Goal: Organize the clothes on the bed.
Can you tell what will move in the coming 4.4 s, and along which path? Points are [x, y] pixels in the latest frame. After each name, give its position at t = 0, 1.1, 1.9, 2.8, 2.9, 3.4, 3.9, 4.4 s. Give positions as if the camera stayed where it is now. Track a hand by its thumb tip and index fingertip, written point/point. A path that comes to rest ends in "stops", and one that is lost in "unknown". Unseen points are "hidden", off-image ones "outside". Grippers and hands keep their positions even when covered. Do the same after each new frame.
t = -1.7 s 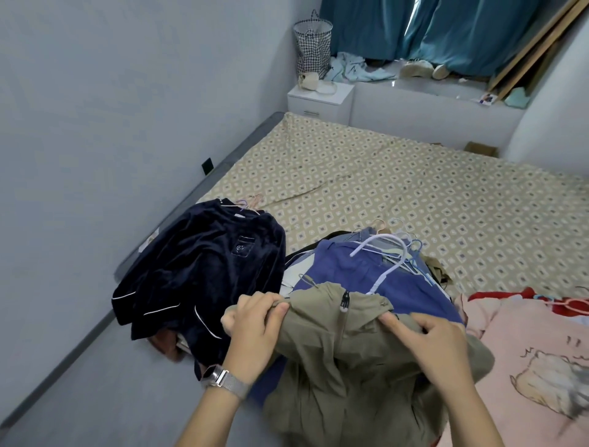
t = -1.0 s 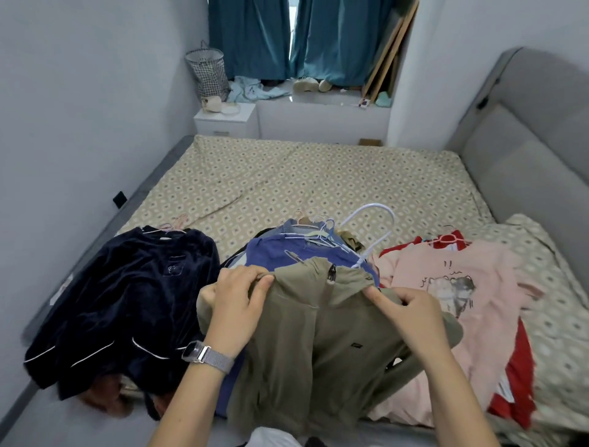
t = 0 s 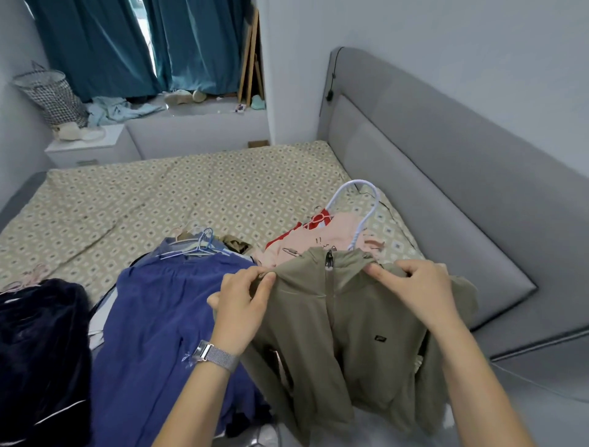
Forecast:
olive zip jacket on hanger: [345, 341] [339, 254] [328, 274] [325, 265] stops
navy velvet top on hanger: [39, 359] [39, 359] [39, 359] [39, 359] [39, 359] [39, 359] [39, 359] [66, 393]
left hand: [272, 270]/[277, 274] [291, 203]/[289, 202] [289, 224]/[289, 225] [148, 329]/[147, 320] [105, 363]/[104, 354] outside outside outside
right hand: [364, 266]/[415, 282] [344, 190]/[367, 195] [344, 221]/[338, 212] [213, 271]/[208, 264] [184, 288]/[179, 281] [88, 320]/[86, 313] [35, 299]/[41, 297] [32, 296]/[45, 287]

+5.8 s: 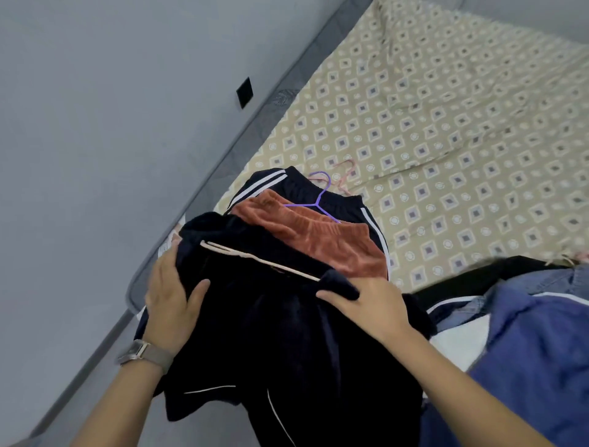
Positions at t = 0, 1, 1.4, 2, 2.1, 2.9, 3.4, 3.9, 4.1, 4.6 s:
navy velvet top on hanger: [271, 336] outside outside outside outside outside outside outside outside outside

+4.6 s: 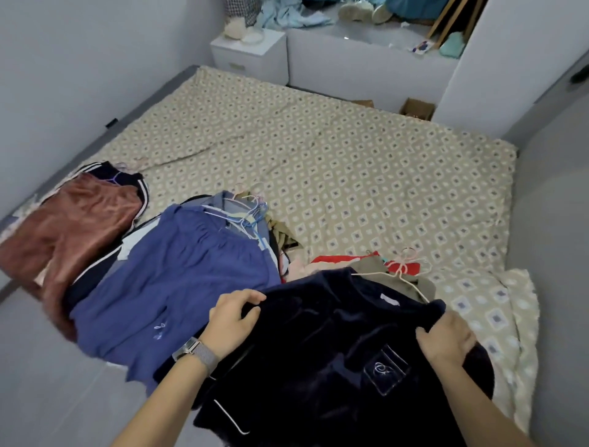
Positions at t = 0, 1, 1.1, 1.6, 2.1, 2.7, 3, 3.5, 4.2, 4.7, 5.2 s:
navy velvet top on hanger: [341, 369] [346, 354] stops
blue trousers on hanger: [175, 286] [175, 286] [175, 286] [175, 286] [184, 269] [167, 258] [140, 259] outside outside outside outside
left hand: [256, 307]/[265, 297] [102, 279]/[116, 270] [93, 286]/[107, 277] [122, 269]/[131, 262] [156, 261]/[162, 254] [142, 256]/[149, 248] [108, 262]/[113, 254] outside outside outside outside
right hand: [416, 330]/[443, 317] [206, 315]/[225, 299] [195, 321]/[216, 306] [212, 290]/[236, 279] [248, 262]/[259, 255] [215, 238]/[221, 250] [193, 236]/[205, 243] [51, 255]/[82, 271] outside outside outside

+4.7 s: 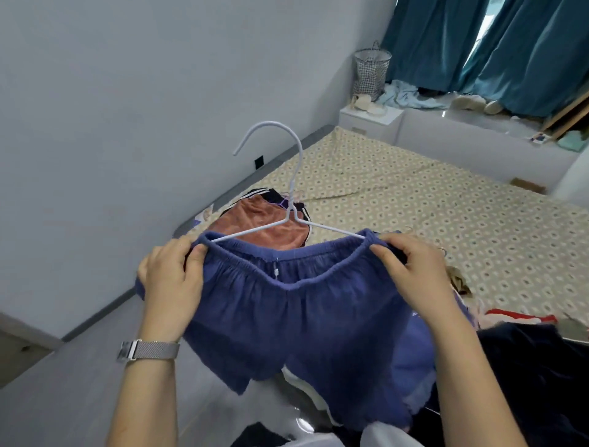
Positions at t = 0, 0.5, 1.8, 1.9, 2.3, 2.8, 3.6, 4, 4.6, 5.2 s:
blue trousers on hanger: [299, 323] [268, 329] [154, 223] [157, 213] [197, 190] [234, 198] [258, 222] [266, 225] stops
left hand: [196, 247]/[204, 241] [147, 293]/[160, 290] [76, 178]/[90, 186] [82, 167]/[95, 175] [157, 144]/[166, 152] [227, 156]/[228, 159] [251, 186]/[253, 188] [249, 195]/[253, 195] [262, 213]/[273, 211] [286, 251]/[291, 255]
right hand: [375, 245]/[373, 254] [316, 247]/[311, 248] [193, 176]/[188, 173] [193, 167]/[189, 165] [240, 160]/[235, 155] [281, 170]/[278, 169] [294, 196]/[298, 199] [287, 213]/[288, 215] [306, 246]/[311, 247] [335, 345]/[353, 346]

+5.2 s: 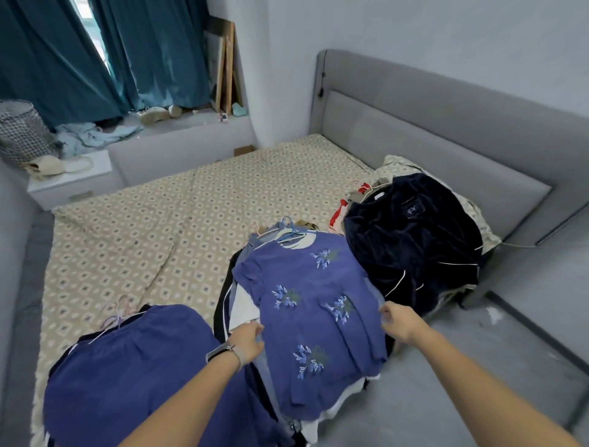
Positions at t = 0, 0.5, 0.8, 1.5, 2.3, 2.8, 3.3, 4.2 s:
left hand: [259, 340]/[265, 337] [264, 293]/[262, 290] [252, 278]/[251, 277] [278, 261]/[275, 259] [278, 266]/[274, 263] [280, 257]/[275, 256] [269, 230]/[257, 232] [283, 240]/[286, 238]
right hand: [383, 326]/[381, 313] [368, 280]/[367, 270] [345, 271]/[343, 263] [343, 245]/[341, 245] [326, 241]/[328, 236] [321, 243]/[327, 247] [313, 220]/[329, 218] [368, 232]/[375, 235]

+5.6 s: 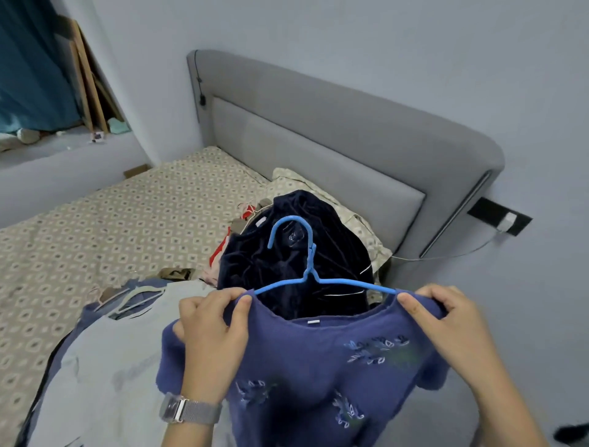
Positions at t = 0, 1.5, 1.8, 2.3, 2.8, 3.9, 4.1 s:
blue floral top on hanger: [313, 378] [305, 254] [306, 245] [295, 257] [289, 259] stops
left hand: [246, 296]/[254, 296] [263, 179]/[266, 182] [261, 169]/[259, 178] [241, 199]/[240, 207] [238, 231]/[237, 230] outside outside
right hand: [396, 298]/[403, 305] [335, 168]/[344, 172] [320, 165]/[332, 169] [284, 195]/[294, 199] [283, 207]/[277, 203] [208, 343]/[195, 338] [197, 343]/[186, 339]

